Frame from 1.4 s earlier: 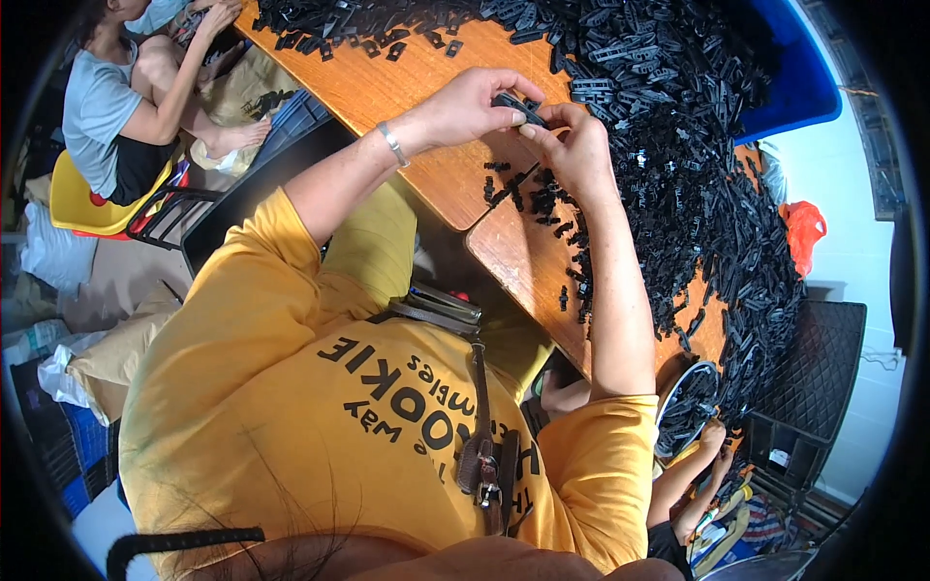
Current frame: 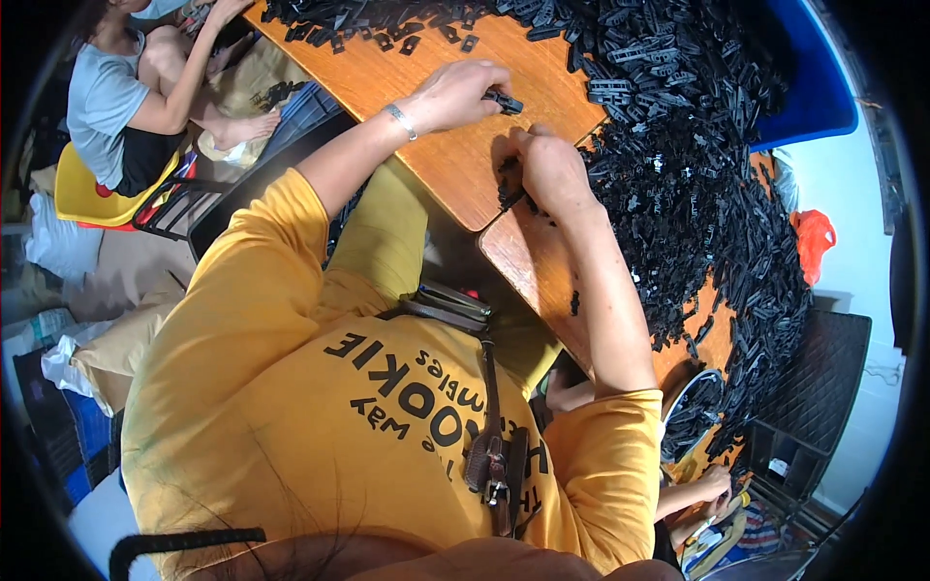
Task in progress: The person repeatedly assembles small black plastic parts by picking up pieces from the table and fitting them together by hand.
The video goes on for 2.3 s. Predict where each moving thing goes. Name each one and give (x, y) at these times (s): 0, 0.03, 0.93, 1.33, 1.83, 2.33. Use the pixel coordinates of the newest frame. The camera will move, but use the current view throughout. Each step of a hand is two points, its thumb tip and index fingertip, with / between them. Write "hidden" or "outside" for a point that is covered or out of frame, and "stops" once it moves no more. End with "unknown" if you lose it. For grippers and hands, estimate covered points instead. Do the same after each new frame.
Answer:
long black plastic clip: (504, 102) (502, 101) (511, 105) (516, 106) (508, 120) (465, 123)
left hand: (493, 106)/(499, 92) (492, 106)/(498, 92) (520, 122)/(528, 107) (522, 124)/(534, 107) (517, 142)/(529, 128) (458, 137)/(492, 116)
right hand: (524, 158)/(519, 152) (525, 158)/(519, 152) (538, 130)/(556, 126) (535, 136)/(553, 135) (530, 140)/(536, 132) (484, 148)/(500, 140)

